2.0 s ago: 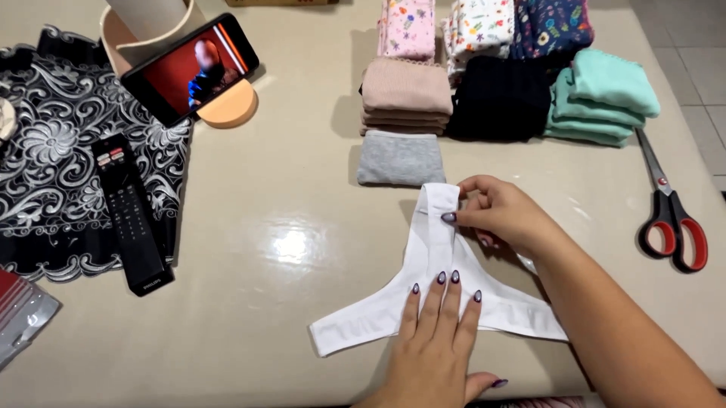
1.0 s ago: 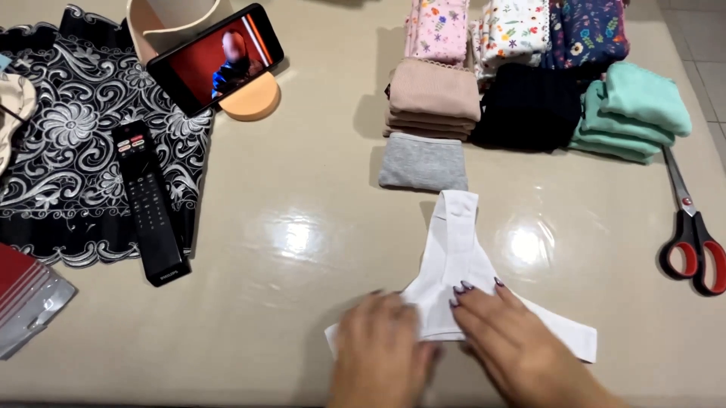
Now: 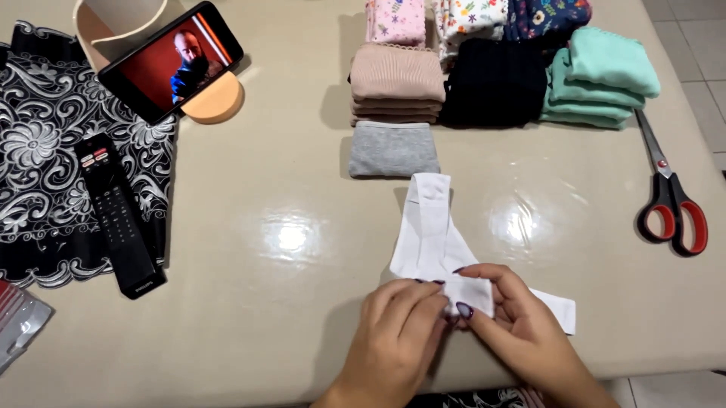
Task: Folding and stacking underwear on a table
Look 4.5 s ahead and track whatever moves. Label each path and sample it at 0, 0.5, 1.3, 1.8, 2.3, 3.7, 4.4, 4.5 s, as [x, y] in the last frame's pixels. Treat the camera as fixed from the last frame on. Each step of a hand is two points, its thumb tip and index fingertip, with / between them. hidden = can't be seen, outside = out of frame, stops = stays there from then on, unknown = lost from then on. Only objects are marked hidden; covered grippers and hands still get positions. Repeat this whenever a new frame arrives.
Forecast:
left hand: [443, 318]/[443, 297] [412, 305]/[417, 290] [395, 346]/[415, 309] [462, 365]/[444, 314] [460, 377]/[452, 315] [421, 353]/[407, 325] [395, 319]/[410, 310] [392, 322]/[406, 313]
right hand: [465, 311]/[458, 277] [468, 303]/[470, 273] [480, 310]/[464, 303] [479, 312]/[464, 303] [475, 311]/[460, 304] [440, 306]/[435, 278] [508, 314]/[499, 306] [484, 328]/[470, 319]

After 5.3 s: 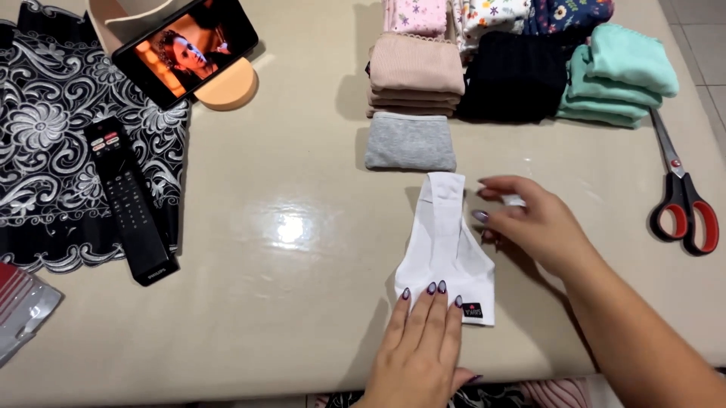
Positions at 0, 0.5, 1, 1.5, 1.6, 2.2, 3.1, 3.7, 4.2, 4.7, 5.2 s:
white thong underwear: [445, 263] [444, 267] [444, 272] [442, 272] [442, 276] [444, 288] [448, 289] [448, 291] [454, 288] [474, 224] [451, 232]
left hand: [470, 378]/[456, 308] [468, 359]/[455, 311] [463, 363]/[455, 310] [462, 363]/[455, 311] [462, 363]/[455, 311] [448, 364]/[445, 313] [427, 347]/[432, 317] [417, 343]/[437, 321] [442, 322]/[446, 311] [457, 214]/[454, 199] [429, 208]/[427, 210]
right hand: [481, 216]/[480, 191] [461, 215]/[459, 203] [476, 232]/[443, 226] [452, 235]/[453, 222] [460, 241]/[456, 228] [467, 310]/[465, 307] [484, 327]/[470, 316] [492, 333]/[474, 319] [492, 334]/[479, 313] [508, 227]/[500, 209] [476, 221]/[471, 210]

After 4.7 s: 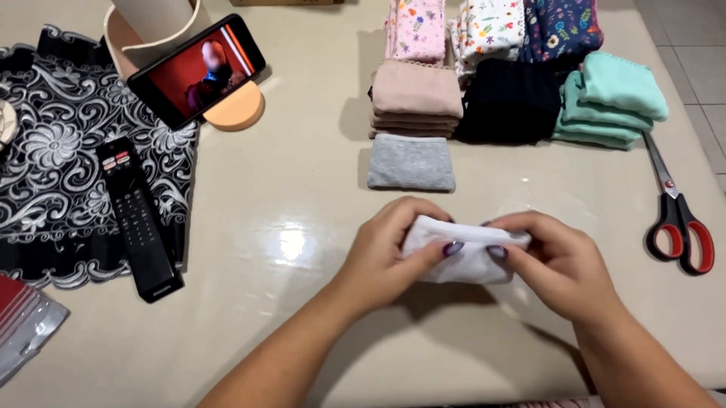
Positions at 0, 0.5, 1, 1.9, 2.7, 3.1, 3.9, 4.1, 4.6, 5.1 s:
white thong underwear: [465, 252] [443, 262] [442, 280] [445, 279] [499, 180] [506, 176] [500, 178] [500, 176] [502, 174] [505, 170]
left hand: [447, 244]/[444, 228] [421, 234]/[421, 235] [432, 254]/[432, 251] [419, 242]/[421, 247] [407, 243]/[425, 246] [414, 249]/[429, 253] [417, 253]/[432, 256] [418, 258]/[432, 258] [424, 257]/[431, 252] [475, 213]/[448, 155]
right hand: [499, 254]/[491, 235] [469, 246]/[464, 234] [470, 245]/[459, 244] [492, 233]/[480, 240] [530, 145]/[534, 153] [546, 151]/[543, 139] [470, 207]/[471, 163] [479, 212]/[490, 160] [496, 201]/[493, 162] [538, 174]/[539, 148]

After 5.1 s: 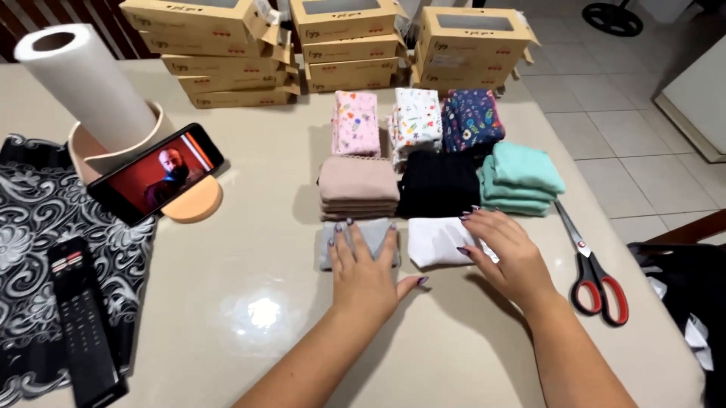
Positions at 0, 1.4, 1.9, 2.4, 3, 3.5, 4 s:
black thong underwear: hidden [700, 334] [664, 320] outside outside [420, 376] outside
right hand: [463, 246]/[461, 224] [718, 383]/[715, 376] [654, 338]/[655, 339] outside outside/[580, 398] [569, 376]/[547, 359] outside

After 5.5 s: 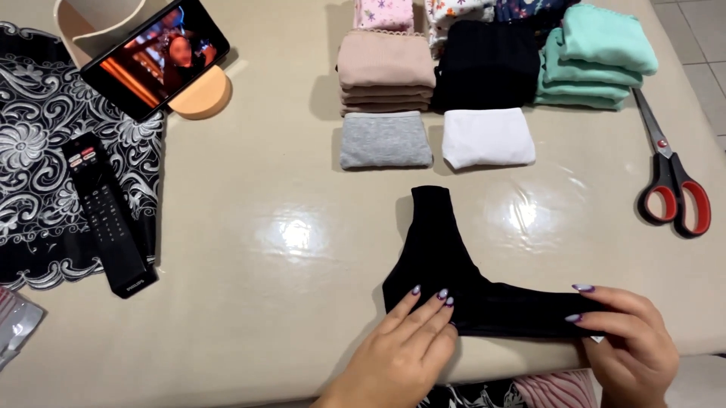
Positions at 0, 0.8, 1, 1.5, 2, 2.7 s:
black thong underwear: [440, 278] [428, 268] [425, 268] stops
left hand: [437, 335]/[449, 330] [453, 383]/[458, 322] [438, 378]/[440, 332] [400, 331]/[422, 310] [382, 329]/[396, 320] [395, 344]/[393, 340]
right hand: [584, 314]/[578, 320] [449, 322]/[436, 311] [450, 324]/[437, 314] [449, 323]/[447, 293] [430, 345]/[430, 322] [423, 340]/[417, 328]

